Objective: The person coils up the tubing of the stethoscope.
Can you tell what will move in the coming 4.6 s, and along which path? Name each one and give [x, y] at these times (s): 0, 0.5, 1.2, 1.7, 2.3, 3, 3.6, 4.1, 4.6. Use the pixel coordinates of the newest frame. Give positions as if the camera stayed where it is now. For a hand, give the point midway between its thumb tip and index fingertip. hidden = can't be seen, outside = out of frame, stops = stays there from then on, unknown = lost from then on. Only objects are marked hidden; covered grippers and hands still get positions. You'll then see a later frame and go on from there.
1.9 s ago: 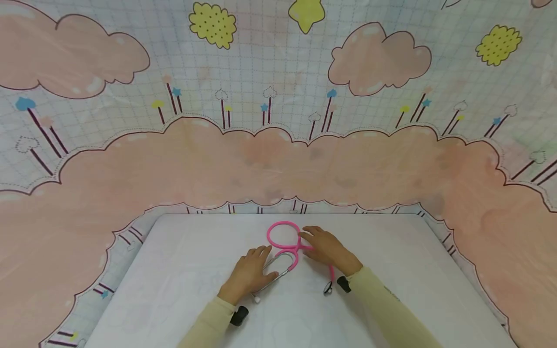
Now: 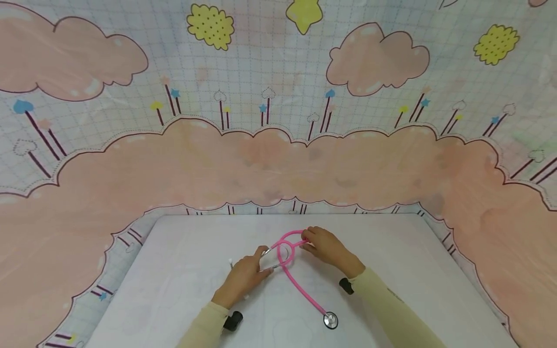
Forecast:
pink stethoscope: [291, 250] [290, 249] [291, 249] [292, 249] [297, 260] [299, 264] [299, 263] [297, 260] [288, 245]
left hand: [266, 260] [261, 255] [260, 252] [262, 253] [268, 267] [276, 275] [278, 271] [277, 266] [268, 247]
right hand: [297, 246] [297, 243] [301, 238] [307, 241] [302, 234] [287, 235] [281, 239] [276, 246] [281, 250]

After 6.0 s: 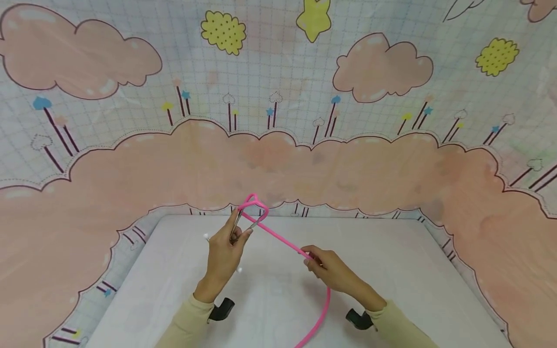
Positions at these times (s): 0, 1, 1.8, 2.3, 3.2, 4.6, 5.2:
pink stethoscope: [260, 218] [270, 226] [278, 237] [292, 253] [304, 271] [302, 269] [296, 264]
left hand: [240, 220] [250, 228] [259, 239] [273, 256] [287, 275] [284, 271] [278, 267]
right hand: [296, 259] [306, 265] [305, 263] [307, 249] [297, 243] [284, 253] [282, 253]

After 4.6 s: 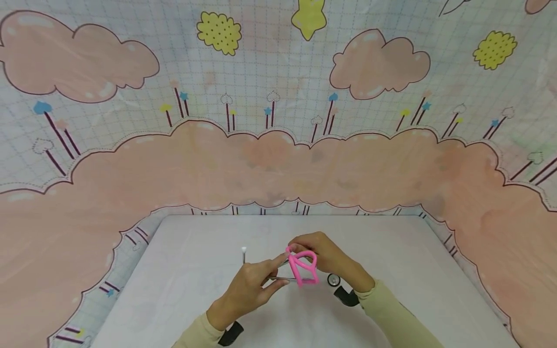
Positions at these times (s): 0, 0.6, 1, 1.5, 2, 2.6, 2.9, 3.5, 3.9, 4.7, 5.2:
pink stethoscope: [301, 267] [296, 262] [290, 255] [274, 238] [268, 236] [257, 230] [260, 232] [266, 238] [275, 246] [291, 261] [301, 273]
left hand: [283, 269] [278, 265] [274, 258] [260, 246] [253, 243] [241, 237] [244, 239] [249, 243] [257, 251] [274, 264] [282, 274]
right hand: [284, 251] [282, 251] [287, 250] [289, 255] [296, 263] [304, 263] [302, 266] [298, 271] [297, 271] [296, 255] [295, 254]

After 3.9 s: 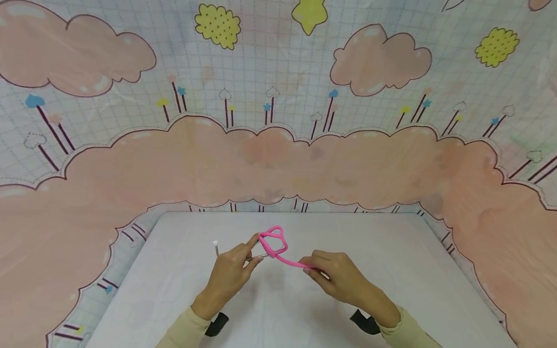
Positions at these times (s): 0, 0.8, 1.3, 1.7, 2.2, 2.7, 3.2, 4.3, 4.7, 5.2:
pink stethoscope: [273, 244] [290, 259] [299, 271] [304, 274] [307, 277] [300, 267] [292, 253] [281, 243] stops
left hand: [255, 248] [272, 262] [280, 272] [285, 275] [289, 278] [285, 270] [276, 256] [265, 246] stops
right hand: [296, 269] [295, 253] [294, 252] [292, 251] [291, 255] [288, 253] [289, 258] stops

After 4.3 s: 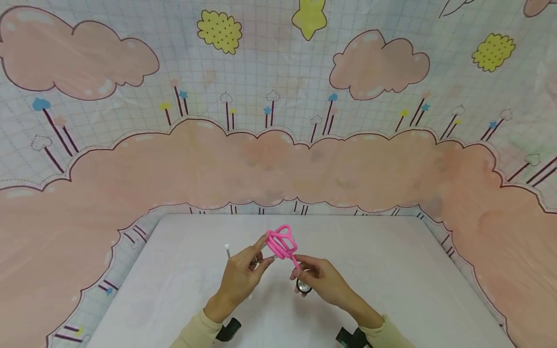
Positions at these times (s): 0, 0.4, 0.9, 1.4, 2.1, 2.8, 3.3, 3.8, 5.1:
left hand: [265, 248] [264, 246] [266, 248] [266, 248] [266, 245] [270, 249] [271, 249] [274, 250] [277, 250]
right hand: [287, 263] [287, 261] [288, 264] [288, 265] [285, 263] [289, 259] [290, 255] [292, 253] [297, 241]

